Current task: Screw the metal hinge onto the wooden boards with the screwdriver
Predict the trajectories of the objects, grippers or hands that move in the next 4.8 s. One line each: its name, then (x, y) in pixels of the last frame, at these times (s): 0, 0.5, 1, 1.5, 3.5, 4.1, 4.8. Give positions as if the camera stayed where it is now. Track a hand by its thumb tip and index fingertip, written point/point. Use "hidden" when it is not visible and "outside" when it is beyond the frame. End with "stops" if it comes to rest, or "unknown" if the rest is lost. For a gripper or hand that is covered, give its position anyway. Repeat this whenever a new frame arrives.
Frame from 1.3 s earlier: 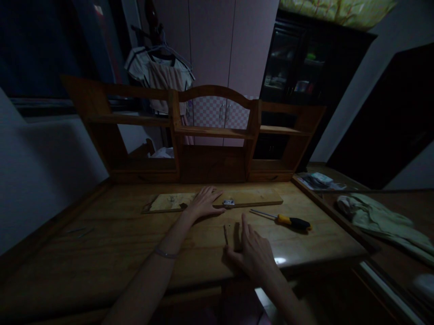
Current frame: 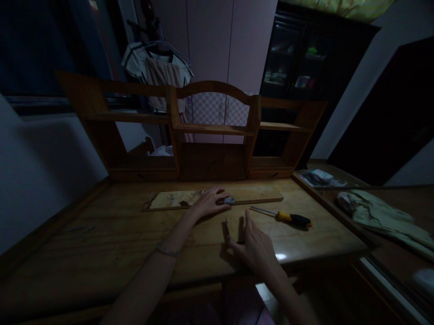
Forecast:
small square wooden board: (235, 229) (232, 215) stops
left hand: (229, 208)/(231, 195) (229, 203)/(228, 195) (225, 196)/(224, 194) (226, 202)/(225, 192) (225, 201)/(224, 193) (225, 200)/(224, 193) (208, 185)/(209, 182)
right hand: (232, 236)/(248, 211) (228, 222)/(239, 198) (226, 221)/(238, 201) (226, 220)/(238, 200) (223, 218)/(235, 212) (226, 217)/(238, 214) (226, 217)/(238, 215)

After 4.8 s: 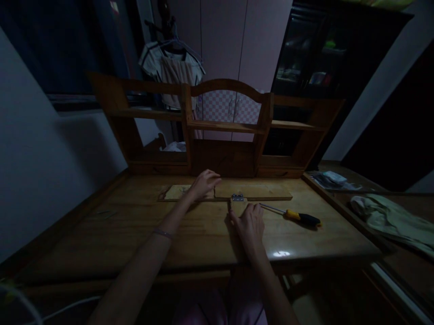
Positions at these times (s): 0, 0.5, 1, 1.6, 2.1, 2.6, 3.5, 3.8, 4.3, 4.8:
yellow and black screwdriver: (292, 215) (292, 215) (292, 215) (292, 215) (292, 215) (292, 215) (291, 193) (291, 184) (252, 155) (251, 164)
left hand: (219, 180)/(219, 178) (113, 200)/(107, 197) unknown

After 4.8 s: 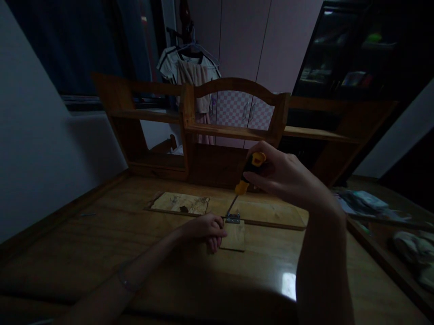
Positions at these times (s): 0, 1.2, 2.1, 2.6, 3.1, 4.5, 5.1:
yellow and black screwdriver: (242, 186) (235, 192) stops
right hand: (248, 176)/(250, 161) (237, 182)/(242, 173) (237, 183)/(241, 173) (240, 182)/(245, 175) stops

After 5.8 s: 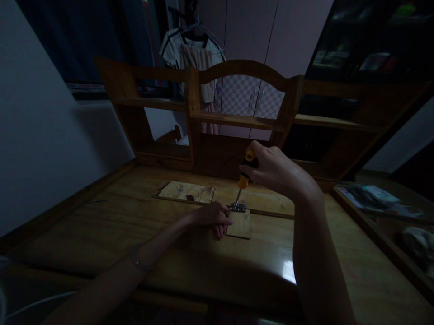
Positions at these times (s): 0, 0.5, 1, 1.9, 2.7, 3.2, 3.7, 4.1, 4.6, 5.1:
left hand: (234, 224)/(227, 223) (235, 224)/(227, 223) (234, 224)/(227, 223) (237, 221)/(229, 224) (231, 228)/(239, 218) (231, 230)/(239, 217) (232, 228)/(241, 215) stops
right hand: (245, 167)/(251, 161) (237, 166)/(246, 161) (236, 164)/(243, 160) (238, 164)/(237, 159) (245, 165)/(244, 151) (248, 163)/(243, 151) (247, 160)/(242, 152) (240, 158)/(239, 151) (244, 153)/(244, 153) (237, 150)/(247, 155)

